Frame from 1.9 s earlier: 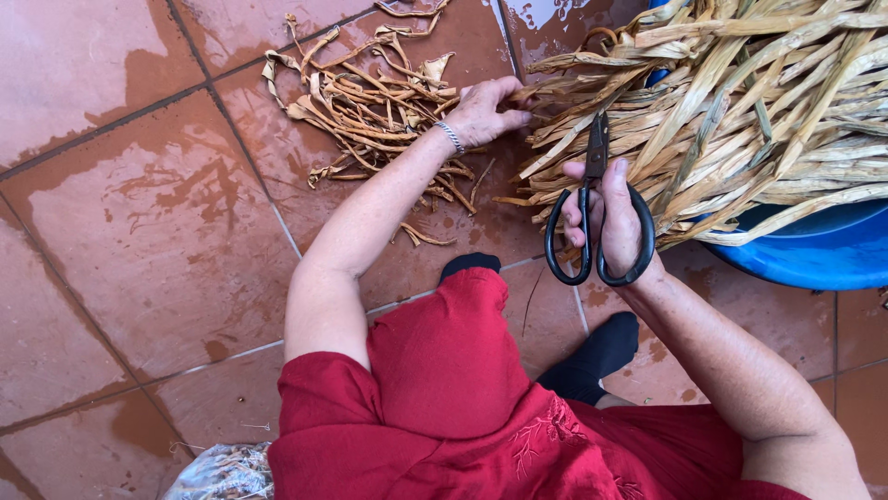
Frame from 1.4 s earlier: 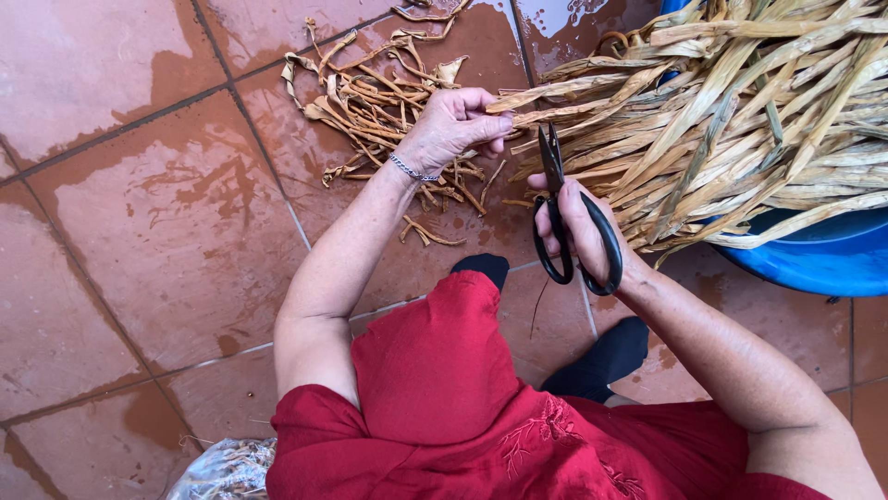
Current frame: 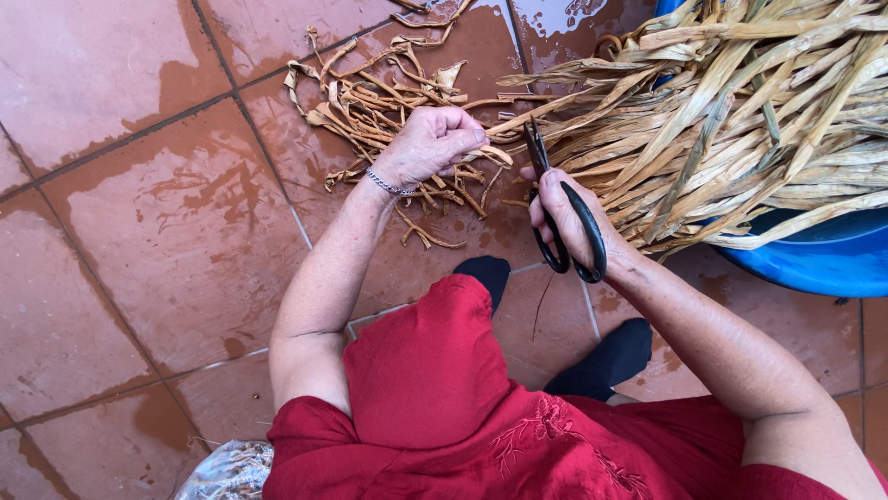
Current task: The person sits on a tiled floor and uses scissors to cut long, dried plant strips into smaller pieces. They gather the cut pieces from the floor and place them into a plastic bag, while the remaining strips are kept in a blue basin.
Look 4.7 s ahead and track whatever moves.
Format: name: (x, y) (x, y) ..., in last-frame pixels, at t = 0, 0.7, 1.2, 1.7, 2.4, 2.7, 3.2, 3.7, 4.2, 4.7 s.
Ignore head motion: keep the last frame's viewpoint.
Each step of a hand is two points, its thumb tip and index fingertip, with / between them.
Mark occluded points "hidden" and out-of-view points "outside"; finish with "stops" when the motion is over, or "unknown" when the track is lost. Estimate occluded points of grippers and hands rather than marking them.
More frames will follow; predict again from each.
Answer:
black scissors: (552, 203) (590, 181) (672, 190) (660, 190) (584, 189) (553, 203) (554, 195) (639, 196) (692, 223) (696, 225)
bundle of long dried plant strips: (733, 125) (733, 125) (733, 125) (733, 125) (733, 125) (733, 125) (733, 125) (733, 125) (829, 109) (828, 105)
left hand: (483, 137)/(483, 146) (443, 168)/(444, 138) (521, 63)/(529, 49) (583, 65)/(579, 56) (463, 58)/(470, 67) (429, 71)/(441, 85) (427, 80)/(436, 94) (515, 107)/(512, 56) (610, 58)/(604, 78) (636, 21)/(637, 25)
right hand: (545, 175)/(523, 177) (611, 132)/(554, 151) (723, 144)/(634, 152) (687, 162)/(628, 154) (595, 154)/(546, 161) (555, 166)/(516, 177) (557, 156)/(520, 172) (686, 156)/(608, 158) (745, 188)/(658, 182) (746, 193)/(663, 185)

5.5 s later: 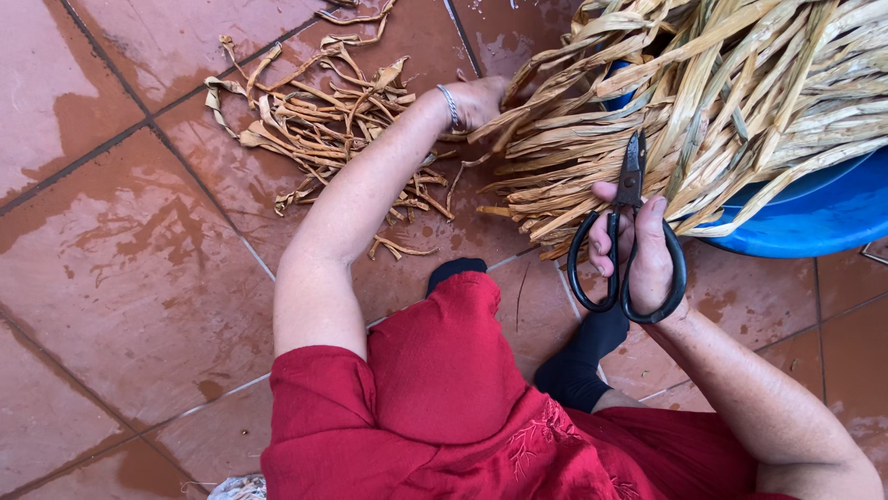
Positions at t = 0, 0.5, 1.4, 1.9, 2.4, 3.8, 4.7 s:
black scissors: (627, 226) (586, 243) (519, 260) (521, 252) (524, 247) (519, 250) (533, 224)
bundle of long dried plant strips: (701, 108) (649, 127) stops
left hand: (510, 143)/(526, 108) (448, 158)/(462, 145) (433, 184)/(429, 192) (433, 204)/(426, 200) (429, 214)/(437, 204) (408, 213)/(410, 204) (373, 150)/(367, 148)
right hand: (666, 198)/(595, 186) (606, 226)/(561, 205) (507, 243)/(484, 235) (508, 230)/(485, 223) (507, 237)/(495, 227) (495, 240)/(490, 224) (541, 178)/(489, 197)

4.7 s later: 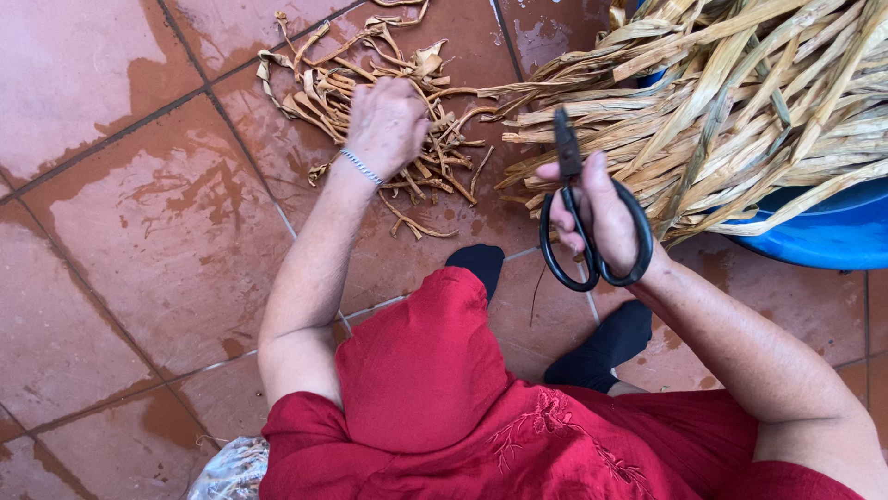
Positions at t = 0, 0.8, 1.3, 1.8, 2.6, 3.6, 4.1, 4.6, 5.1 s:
black scissors: (583, 206) (580, 215) (574, 208) (594, 201) (588, 200) (603, 192) (592, 197) (605, 163) (576, 173)
bunch of short brown plant pieces: (375, 111) (375, 111) (375, 111) (375, 111) (249, 106) (243, 113) (238, 64) (259, 82) (274, 94)
left hand: (425, 123)/(419, 121) (498, 170)/(495, 178) (473, 171)/(475, 167) unknown
right hand: (599, 157)/(539, 176) (581, 185)/(546, 186) (570, 184)/(543, 188) (593, 174)/(560, 179) (586, 172)/(563, 173) (599, 170)/(573, 169) (588, 175)/(558, 171) (599, 138)/(572, 136) (564, 151)/(543, 145)

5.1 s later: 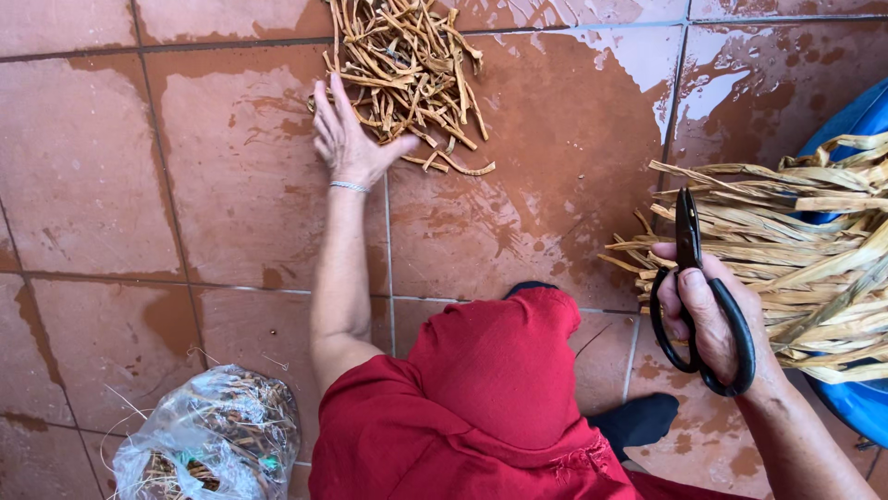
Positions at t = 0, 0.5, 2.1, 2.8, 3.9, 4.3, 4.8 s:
black scissors: (694, 294) (682, 308) (492, 96) (534, 148) stops
bunch of short brown plant pieces: (402, 72) (452, 48) (426, 6) (432, 22) (448, 99) (431, 93) (403, 91)
left hand: (411, 144)/(343, 74) (452, 82)/(409, 26) outside outside (473, 121)/(466, 85) (443, 87)/(451, 86) (419, 81)/(414, 73)
right hand: (687, 269)/(658, 249) (682, 278)/(664, 256) (518, 124)/(506, 109) (488, 93)/outside (474, 109)/(460, 75) (447, 102)/(450, 101) (440, 155)/(444, 143)

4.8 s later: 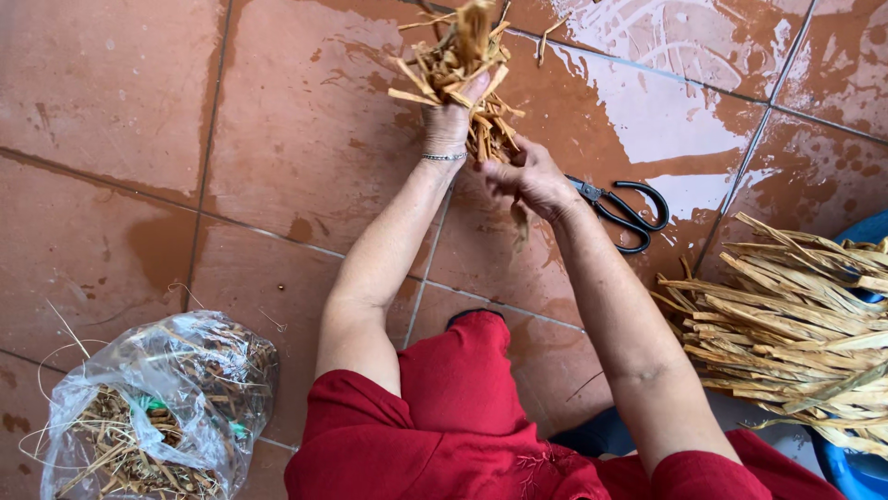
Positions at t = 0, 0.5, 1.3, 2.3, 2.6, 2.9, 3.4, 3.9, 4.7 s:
bunch of short brown plant pieces: (465, 81) (512, 107) (480, 129) (479, 102) (485, 99) (505, 128) (419, 126) (436, 138) (288, 186)
left hand: (485, 78)/(478, 65) (523, 166)/(514, 106) (467, 156)/(460, 127) (448, 112)/(463, 73) (491, 131)/(486, 118) (513, 167)/(518, 160) (437, 149)/(443, 141) (453, 167)/(460, 164) (324, 215)/(336, 203)
right hand: (485, 163)/(484, 148) (523, 151)/(536, 140) (618, 63)/(601, 19) (586, 109)/(577, 96) (562, 111)/(572, 94) (531, 162)/(526, 150) (541, 115)/(553, 103) (519, 98)/(527, 94) (487, 229)/(493, 234)

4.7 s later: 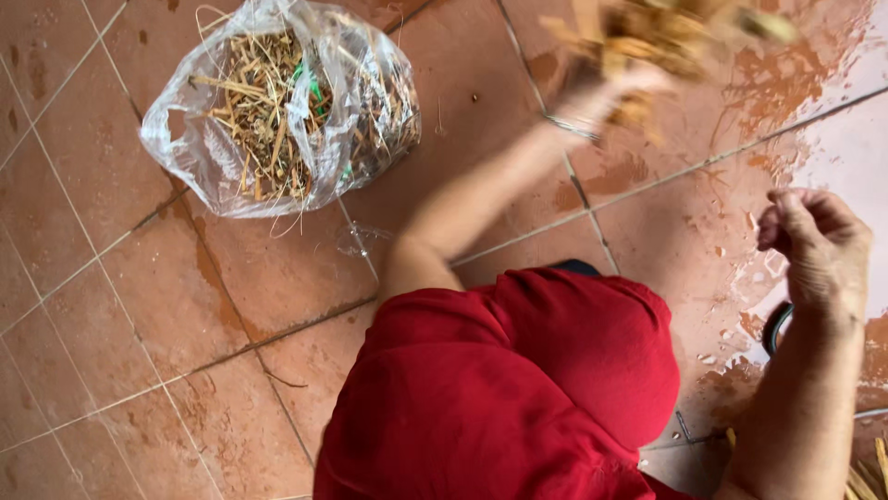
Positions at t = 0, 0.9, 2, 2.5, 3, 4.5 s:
black scissors: (777, 328) (777, 328) (821, 311) hidden hidden outside
bunch of short brown plant pieces: (652, 39) (217, 116) hidden hidden hidden hidden
bundle of long dried plant strips: (867, 479) (867, 479) (867, 479) (867, 479) (867, 479) outside
left hand: (662, 86)/(661, 87) (403, 56)/(357, 23) (688, 6)/outside (742, 28)/outside (869, 143)/outside outside
right hand: (784, 198)/(777, 207) (764, 215)/(756, 226) (783, 320)/(806, 311) unknown

